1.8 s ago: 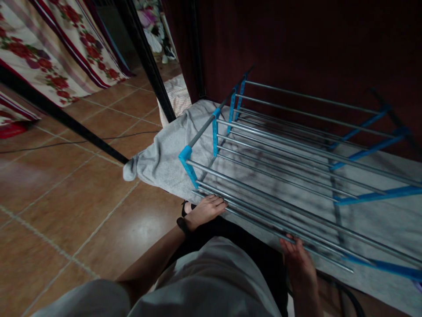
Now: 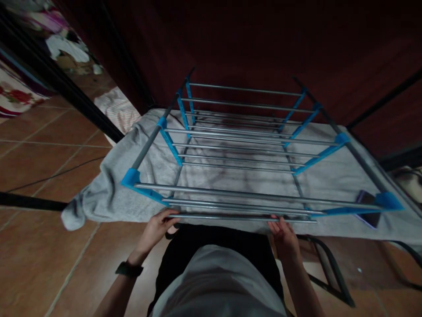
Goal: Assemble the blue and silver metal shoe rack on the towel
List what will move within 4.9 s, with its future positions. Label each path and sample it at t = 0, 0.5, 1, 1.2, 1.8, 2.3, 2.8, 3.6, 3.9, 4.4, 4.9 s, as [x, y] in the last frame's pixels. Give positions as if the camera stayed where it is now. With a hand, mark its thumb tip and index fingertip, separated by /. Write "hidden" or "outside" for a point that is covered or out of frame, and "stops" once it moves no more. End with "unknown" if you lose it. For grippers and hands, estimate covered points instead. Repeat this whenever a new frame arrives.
left hand: [180, 220]/[179, 215] [173, 209]/[169, 214] [169, 210]/[167, 209] [169, 209]/[167, 212] [170, 210]/[169, 210] [171, 208]/[169, 216] [170, 210]/[169, 212] [171, 208]/[169, 212] [170, 210]/[168, 210] stops

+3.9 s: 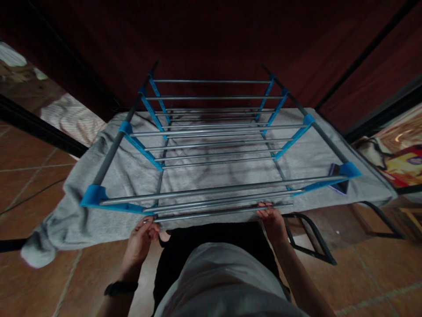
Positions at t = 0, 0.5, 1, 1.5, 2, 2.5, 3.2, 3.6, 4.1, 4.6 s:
silver metal rod: [223, 212] [223, 215] [223, 216] [222, 216] [222, 217] [222, 218] [223, 219] stops
left hand: [155, 221]/[154, 221] [153, 220]/[154, 222] [154, 223]/[153, 222] [152, 225]/[153, 221] [152, 223]/[152, 220] [155, 223]/[153, 221] [156, 224]/[154, 220] [155, 226]/[154, 220] [154, 226]/[153, 222] [160, 232]/[159, 228]

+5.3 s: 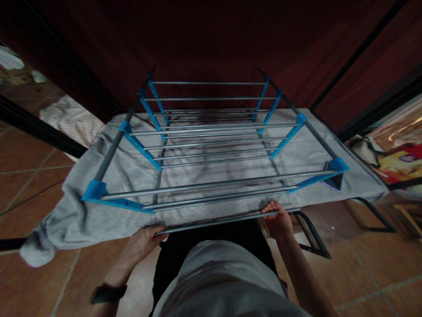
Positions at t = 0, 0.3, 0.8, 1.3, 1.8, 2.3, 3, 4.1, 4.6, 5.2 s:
silver metal rod: [223, 220] [221, 220] [217, 220] [212, 218] [207, 217] [206, 218] [209, 216] stops
right hand: [274, 203]/[274, 206] [272, 202]/[271, 204] [266, 202]/[267, 203] [267, 205]/[266, 203] [263, 204]/[264, 204] stops

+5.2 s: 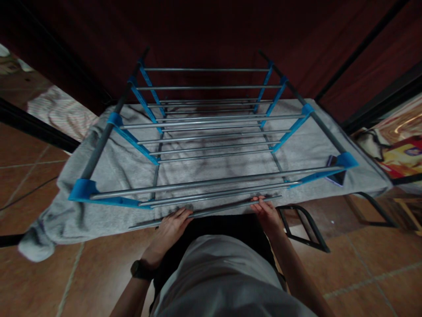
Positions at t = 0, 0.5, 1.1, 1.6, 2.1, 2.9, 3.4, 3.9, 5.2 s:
silver metal rod: [208, 210] [209, 210] [210, 211] [210, 210] [209, 210] [209, 210] [210, 209] [210, 209] [222, 207]
right hand: [260, 201]/[261, 198] [260, 200]/[261, 200] [260, 200]/[261, 201] [260, 201]/[261, 199] [260, 201]/[261, 199] [260, 201]/[261, 199] [260, 200]/[261, 199] [260, 200]/[261, 199] [270, 194]/[271, 196]

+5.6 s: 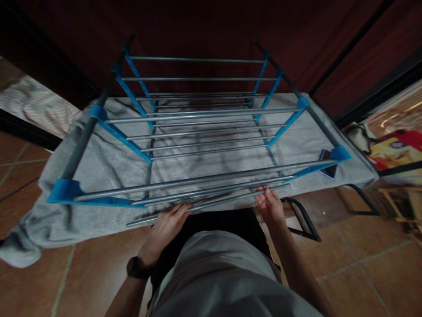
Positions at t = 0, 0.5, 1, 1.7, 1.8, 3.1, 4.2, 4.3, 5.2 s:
silver metal rod: [214, 203] [210, 202] [212, 201] [212, 202] [212, 203] [213, 203] [226, 195] [227, 194] [230, 191]
left hand: [188, 215]/[192, 208] [195, 211]/[196, 206] [193, 210]/[195, 207] [192, 211]/[195, 207] [192, 211]/[195, 207] [193, 211]/[195, 207] [197, 212]/[199, 204] [198, 211]/[200, 203] [201, 208]/[203, 199]
right hand: [266, 190]/[266, 189] [262, 192]/[262, 191] [261, 192]/[262, 192] [260, 192]/[261, 192] [260, 193]/[261, 192] [261, 193]/[262, 193] [280, 180]/[279, 181] [282, 178]/[281, 179] [286, 175]/[286, 177]

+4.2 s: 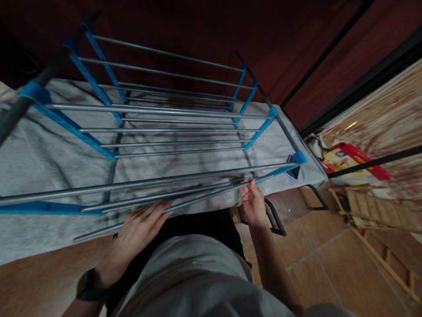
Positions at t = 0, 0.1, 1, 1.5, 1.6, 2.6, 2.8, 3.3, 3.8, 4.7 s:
silver metal rod: [201, 197] [202, 196] [205, 193] [205, 192] [205, 191] [201, 188] stops
left hand: [168, 216]/[171, 208] [170, 215]/[172, 206] [173, 212]/[175, 202] [173, 211]/[175, 202] [173, 209]/[175, 201] [170, 201]/[174, 193] [170, 200]/[174, 192] [169, 200]/[174, 193] [163, 202]/[173, 193] [25, 223]/[88, 205]
right hand: [253, 182]/[252, 182] [254, 180]/[254, 181] [258, 177]/[258, 178] [259, 177]/[257, 178] [258, 177]/[258, 177] [246, 180]/[247, 177] [233, 184]/[233, 179] [216, 188]/[217, 183] stops

